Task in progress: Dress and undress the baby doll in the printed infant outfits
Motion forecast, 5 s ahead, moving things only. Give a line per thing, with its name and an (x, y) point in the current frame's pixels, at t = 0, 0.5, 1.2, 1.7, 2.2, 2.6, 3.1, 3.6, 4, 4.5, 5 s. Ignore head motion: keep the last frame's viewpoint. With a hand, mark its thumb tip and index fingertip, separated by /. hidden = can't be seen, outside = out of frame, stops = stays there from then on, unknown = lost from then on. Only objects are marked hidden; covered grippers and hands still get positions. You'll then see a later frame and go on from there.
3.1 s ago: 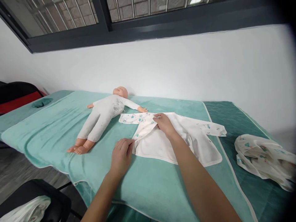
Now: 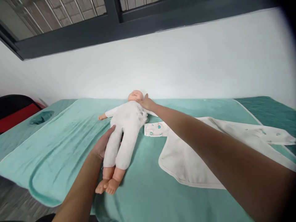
baby doll: (128, 119) (208, 124) (248, 143) (234, 147) (259, 157) (257, 156) (250, 155) (261, 156) (274, 152) (289, 153) (263, 148)
printed infant shirt: (203, 154) (203, 154) (203, 154) (194, 158) (192, 155) (192, 154) (193, 155) (191, 153) (197, 153) (202, 160) (283, 174)
left hand: (117, 126)/(126, 132) (197, 136)/(192, 129) (200, 137)/(202, 137) (187, 134)/(187, 129) (176, 126)/(173, 125) (174, 126)/(171, 124) (173, 125)/(172, 125) (178, 126)/(172, 124) (185, 127)/(182, 129) (200, 124)/(196, 127) (203, 106)/(198, 114)
right hand: (137, 99)/(148, 94) (200, 85)/(208, 78) (213, 102)/(207, 94) (183, 123)/(180, 118) (188, 125)/(184, 118) (191, 125)/(191, 121) (190, 124)/(193, 121) (198, 121)/(193, 115) (276, 128)/(264, 123) (277, 135)/(263, 121) (243, 129)/(230, 117)

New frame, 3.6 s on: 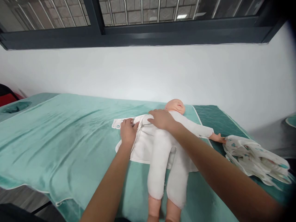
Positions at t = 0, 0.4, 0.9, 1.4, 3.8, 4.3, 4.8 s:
baby doll: (171, 139) (171, 134) (168, 132) (159, 130) (159, 137) (156, 139) (159, 136)
printed infant shirt: (143, 144) (144, 142) (142, 146) (185, 153) hidden (190, 136) (182, 134)
left hand: (137, 122)/(134, 121) (139, 122)/(138, 124) (146, 119)/(145, 122) (149, 106)/(146, 112) (183, 123)/(184, 122) (181, 124)/(180, 124) (177, 117)/(175, 115)
right hand: (148, 118)/(149, 114) (191, 124)/(192, 122) (188, 128)/(189, 121) (174, 124)/(173, 117) unknown

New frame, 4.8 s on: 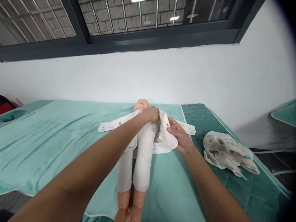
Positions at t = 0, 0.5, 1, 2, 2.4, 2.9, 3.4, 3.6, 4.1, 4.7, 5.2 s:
printed infant shirt: (162, 134) (157, 127) (133, 133) (132, 136) (129, 134) (133, 134) (134, 134) (134, 134) (131, 134) (139, 133) (144, 125)
left hand: (159, 119)/(158, 116) (152, 111)/(155, 109) (122, 136)/(125, 131) (114, 159)/(119, 152) (116, 158)/(120, 152) (114, 160)/(117, 158) (114, 159)/(118, 158) (115, 159)/(118, 158) (112, 159)/(116, 158) (123, 129)/(129, 131) (132, 119)/(136, 119)
right hand: (167, 127)/(162, 117) (161, 139)/(152, 127) (158, 134)/(156, 128) (164, 160)/(165, 147) (154, 144)/(148, 133) (159, 160)/(154, 155) (142, 115)/(147, 119) (141, 113)/(142, 117) (139, 151)/(138, 134) (156, 129)/(154, 127) (157, 118)/(154, 117)

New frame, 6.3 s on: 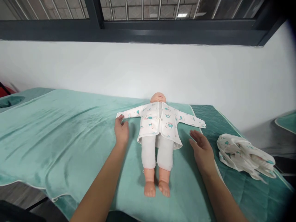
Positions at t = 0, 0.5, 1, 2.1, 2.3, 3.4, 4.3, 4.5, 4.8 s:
printed infant shirt: (159, 121) (159, 121) (159, 121) (166, 120) (168, 121) (185, 130) (189, 135) stops
printed infant pants: (244, 155) (244, 155) (244, 155) (244, 155) (244, 155) (244, 155) (241, 160) (238, 183) outside
left hand: (126, 123)/(124, 117) (128, 123)/(128, 118) (139, 138)/(142, 132) (139, 125)/(140, 132) (130, 124)/(132, 128) (128, 127)/(124, 138) (141, 155)/(137, 166) (154, 166)/(150, 170) outside/(200, 181)
right hand: (189, 138)/(193, 131) (177, 145)/(177, 135) (182, 142)/(181, 140) (177, 141)/(174, 138) (180, 139)/(178, 138) (203, 136)/(205, 135) (252, 168)/(250, 161) (265, 173)/(259, 171) unknown

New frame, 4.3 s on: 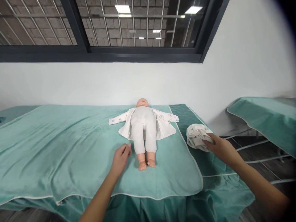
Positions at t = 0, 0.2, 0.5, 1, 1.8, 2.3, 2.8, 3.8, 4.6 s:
printed infant pants: (199, 137) (189, 146) (157, 152) (144, 157) (121, 179) (126, 169) (137, 169) (143, 173) (148, 171)
left hand: (132, 145)/(130, 154) (141, 149)/(139, 153) (151, 153)/(151, 133) (149, 159)/(147, 139) (119, 128)/(123, 139) (131, 123)/(137, 124) (143, 143)/(145, 138) (148, 149)/(148, 149) (154, 162)/(155, 155)
right hand: (203, 140)/(204, 136) (196, 135)/(197, 136) (169, 130)/(164, 131) (161, 117)/(157, 102) (154, 111)/(149, 112) (134, 147)/(135, 149) (146, 145)/(141, 144) (153, 158)/(150, 153) (161, 153)/(160, 146)

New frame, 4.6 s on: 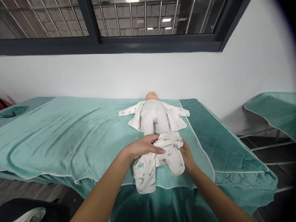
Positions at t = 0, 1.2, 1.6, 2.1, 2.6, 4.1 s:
printed infant pants: (160, 159) (153, 139) (154, 137) (155, 139) (155, 137) (161, 135)
left hand: (167, 150)/(168, 145) (151, 122)/(152, 120) (152, 123)/(152, 120) (151, 123)/(148, 121) (155, 127)/(152, 124) (156, 124)/(154, 129)
right hand: (172, 144)/(170, 137) (154, 126)/(156, 124) (159, 114)/(157, 117) (154, 124)/(156, 122) (157, 115)/(158, 118) (158, 125)/(159, 124)

